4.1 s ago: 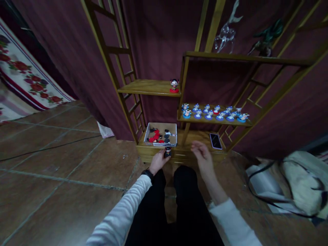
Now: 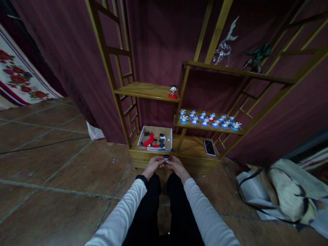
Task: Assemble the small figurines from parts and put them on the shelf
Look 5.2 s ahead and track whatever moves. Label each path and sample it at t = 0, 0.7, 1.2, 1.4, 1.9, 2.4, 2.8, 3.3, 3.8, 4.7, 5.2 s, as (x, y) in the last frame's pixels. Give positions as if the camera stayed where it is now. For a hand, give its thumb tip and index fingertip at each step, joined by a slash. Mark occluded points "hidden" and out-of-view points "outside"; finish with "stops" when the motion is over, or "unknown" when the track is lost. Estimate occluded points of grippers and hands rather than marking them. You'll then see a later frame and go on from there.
left hand: (166, 160)/(164, 160) (165, 160)/(164, 159) (165, 160)/(165, 158) (165, 160)/(165, 158) (167, 161)/(167, 158) (168, 164)/(168, 160) (168, 165)/(166, 159) (168, 166)/(167, 158) (168, 166)/(167, 157) (168, 164)/(167, 159) (166, 160)/(165, 160)

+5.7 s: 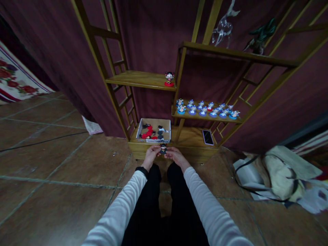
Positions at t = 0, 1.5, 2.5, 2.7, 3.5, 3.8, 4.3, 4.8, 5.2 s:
left hand: (162, 149)/(160, 148) (162, 150)/(163, 146) (163, 150)/(163, 147) (163, 151)/(162, 147) (164, 152)/(164, 148) (164, 152)/(164, 150) (164, 153)/(164, 150) stops

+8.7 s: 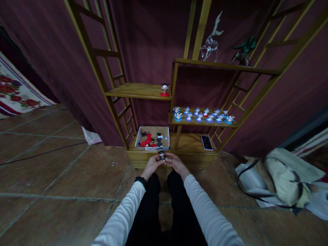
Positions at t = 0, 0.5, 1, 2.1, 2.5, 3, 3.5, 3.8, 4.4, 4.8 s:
black-haired figurine on a dark round base: (162, 156) (164, 158) (164, 159) (167, 159) (168, 160) (165, 158) (164, 156) stops

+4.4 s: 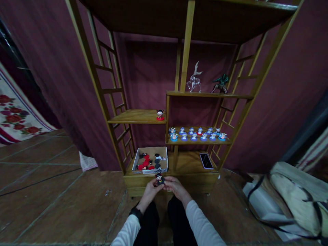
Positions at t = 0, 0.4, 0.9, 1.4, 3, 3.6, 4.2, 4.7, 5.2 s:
black-haired figurine on a dark round base: (159, 180) (160, 181) (160, 180) (144, 159) (122, 109) stops
left hand: (164, 186)/(164, 181) (165, 186)/(163, 180) (164, 186)/(162, 181) (149, 163)/(145, 160) (129, 114)/(119, 110) (130, 116)/(117, 110) (134, 151)/(129, 145) (145, 157)/(144, 156) (132, 153)/(131, 152)
right hand: (165, 181)/(163, 179) (167, 182)/(164, 178) (165, 182)/(164, 179) (167, 179)/(166, 178) (169, 177)/(167, 177) (169, 177)/(167, 177) (168, 177)/(167, 177) (162, 169)/(161, 169) (160, 158)/(158, 159)

